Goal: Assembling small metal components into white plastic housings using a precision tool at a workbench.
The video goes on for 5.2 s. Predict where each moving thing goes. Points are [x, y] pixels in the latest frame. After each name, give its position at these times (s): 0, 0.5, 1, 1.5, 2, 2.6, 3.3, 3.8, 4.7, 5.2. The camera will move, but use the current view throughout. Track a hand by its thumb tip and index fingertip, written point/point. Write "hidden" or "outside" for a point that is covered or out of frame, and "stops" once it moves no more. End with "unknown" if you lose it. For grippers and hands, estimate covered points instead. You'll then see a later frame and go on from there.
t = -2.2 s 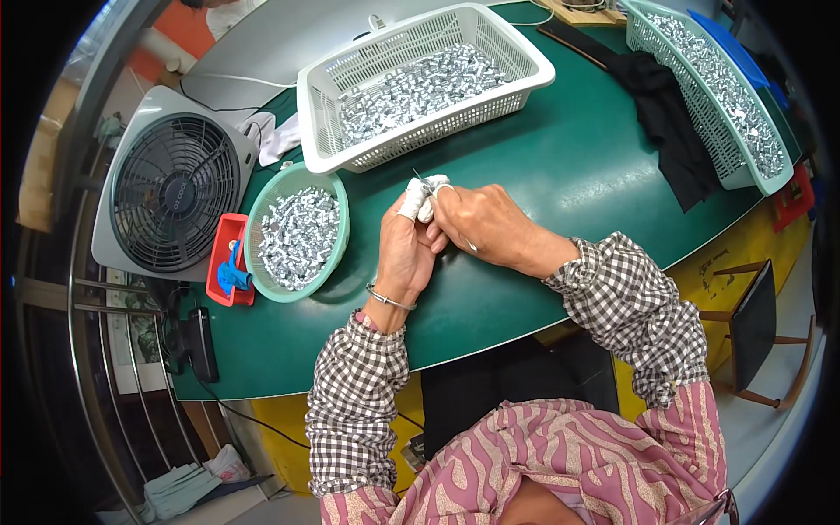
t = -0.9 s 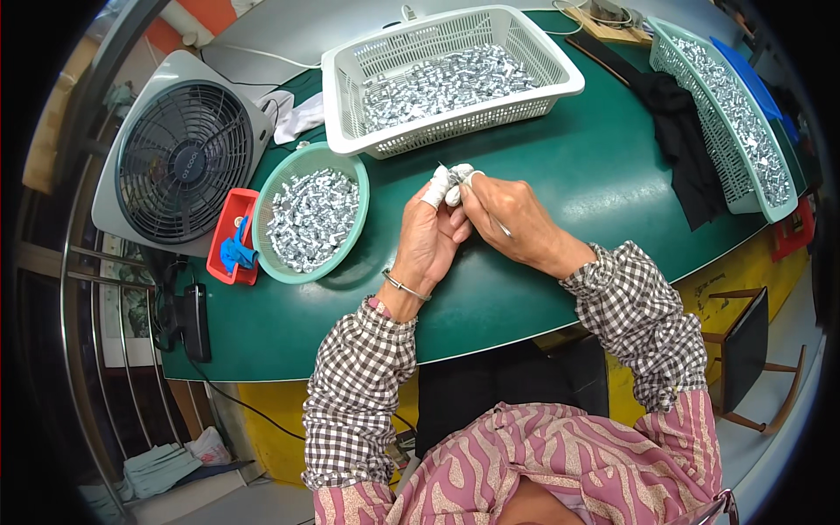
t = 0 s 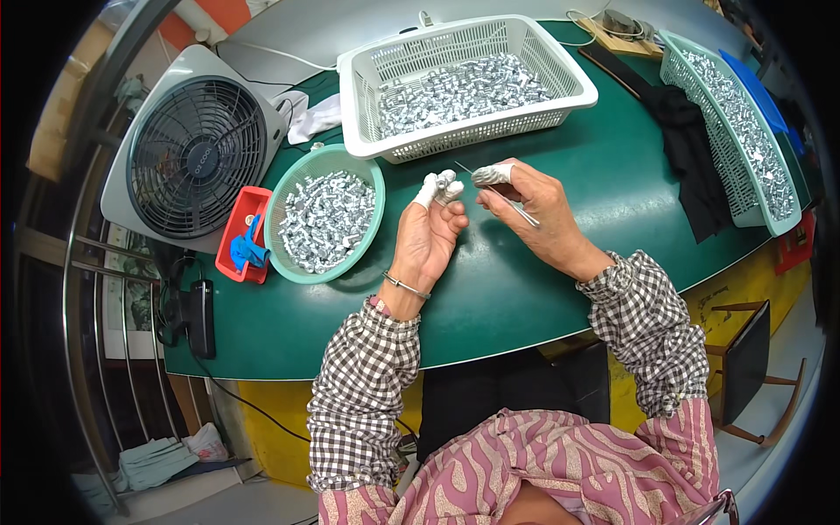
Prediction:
thin metal needle file: [497, 193] [504, 193] [492, 197] [501, 186] [506, 174] [521, 152] [524, 148] [524, 151] stops
small silver metal part: [441, 185] [445, 183] [456, 185] [464, 183] [468, 183] [455, 183] hidden hidden hidden hidden
left hand: [432, 181]/[450, 175] [435, 181]/[453, 176] [442, 185]/[460, 182] [451, 181]/[466, 180] [456, 182]/[470, 180] [458, 184]/[469, 182] [467, 203]/[456, 196] [451, 123]/[442, 112] [359, 189]/[349, 186] [355, 185]/[351, 178]
right hand: [488, 194]/[483, 179] [486, 199]/[479, 191] [481, 201]/[476, 189] [489, 189]/[480, 183] [494, 182]/[486, 178] [505, 162]/[493, 172] [507, 154]/[499, 163] [507, 160]/[502, 169] stops

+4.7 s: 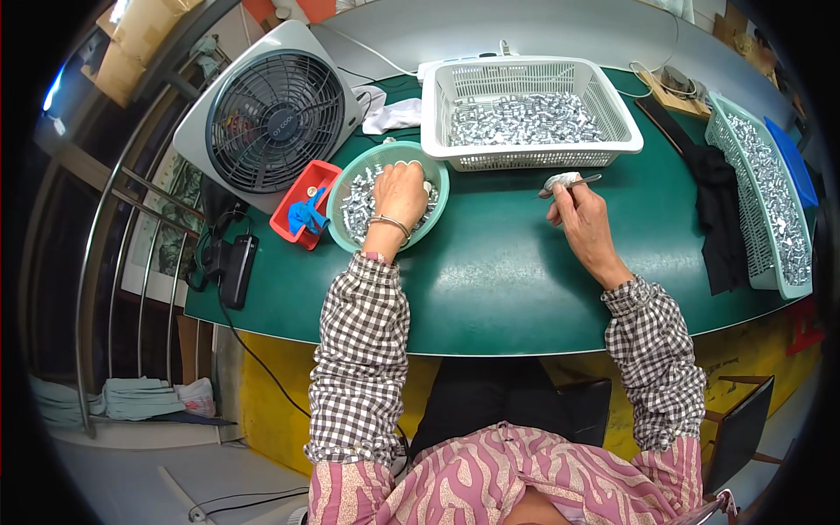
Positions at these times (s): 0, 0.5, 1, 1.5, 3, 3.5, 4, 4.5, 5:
thin metal needle file: [572, 185] [575, 186] [578, 190] [557, 210] [544, 221] [524, 231] [522, 221] [515, 237] [517, 228]
left hand: [422, 186]/[413, 182] [422, 181]/[419, 174] [506, 200]/[518, 195] [500, 200]/[513, 194] [494, 192]/[511, 188] [498, 197]/[520, 209] [503, 198]/[524, 207] [492, 194]/[514, 201] [497, 196]/[518, 204]
right hand: [556, 188]/[550, 194] [559, 188]/[552, 195] [563, 189]/[556, 190] [544, 208]/[540, 200] [534, 221]/[534, 215] [525, 238]/[539, 241] [518, 232]/[527, 233] [515, 248]/[526, 246] [522, 246]/[527, 244]

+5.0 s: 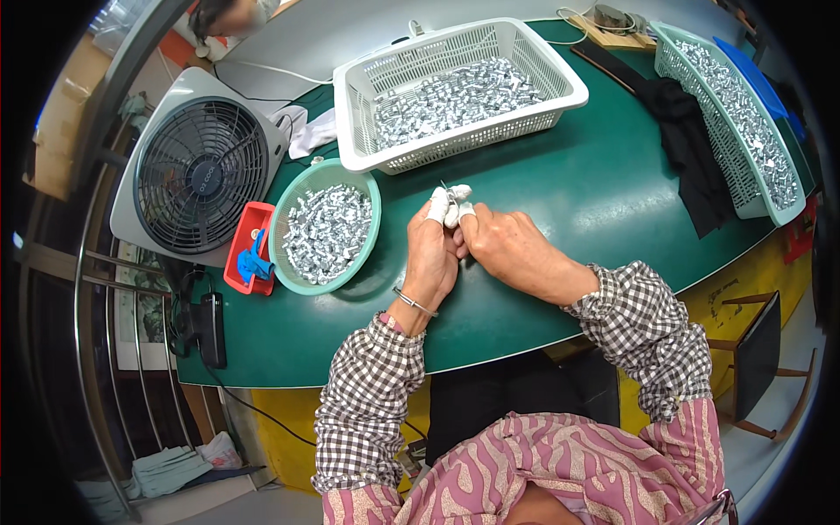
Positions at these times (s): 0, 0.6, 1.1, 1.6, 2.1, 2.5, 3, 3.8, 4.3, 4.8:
thin metal needle file: [467, 220] [468, 221] [467, 220] [484, 209] [490, 208] [496, 204] [491, 203] [498, 195] [509, 178] [522, 157]
left hand: [437, 191]/[463, 194] [431, 187]/[459, 187] [434, 187]/[463, 187] [422, 189]/[444, 182] [424, 191]/[439, 184] [431, 193]/[450, 184] [437, 195]/[457, 189] [451, 195]/[467, 194] [452, 195]/[466, 194] [433, 185]/[437, 179]
right hand: [477, 238]/[483, 235] [479, 236]/[485, 235] [477, 233]/[487, 230] [480, 217]/[490, 214] [477, 211]/[467, 194] [479, 206]/[473, 208] [477, 205]/[475, 204] [485, 194]/[479, 193] [488, 185]/[481, 190] [505, 158]/[494, 174]

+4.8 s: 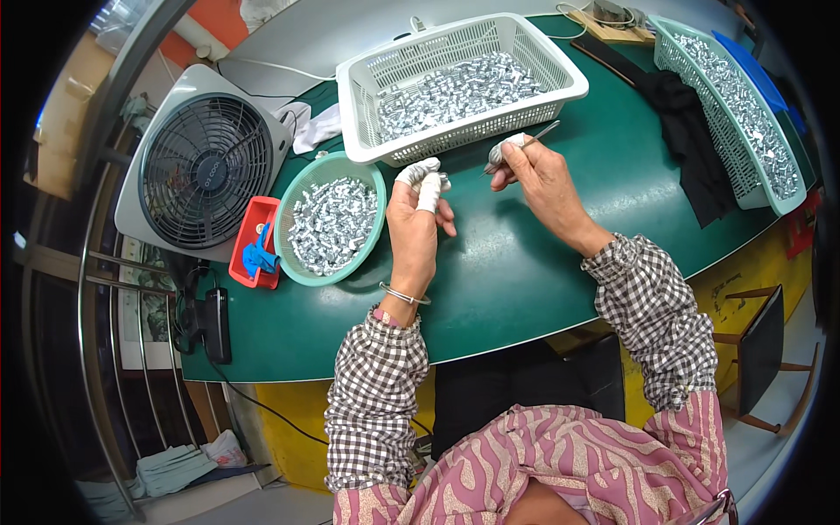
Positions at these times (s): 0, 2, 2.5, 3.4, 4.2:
thin metal needle file: [522, 147] [527, 145] [524, 154] [508, 194] [507, 193]
left hand: [435, 177]/[439, 171] [352, 212]/[350, 198] [437, 176]/[446, 162] [438, 186]/[455, 174] [437, 185]/[454, 173]
right hand: [505, 149]/[495, 165] [507, 148]/[500, 167] [503, 159]/[501, 160] [487, 193]/[481, 182] [487, 192]/[481, 182]

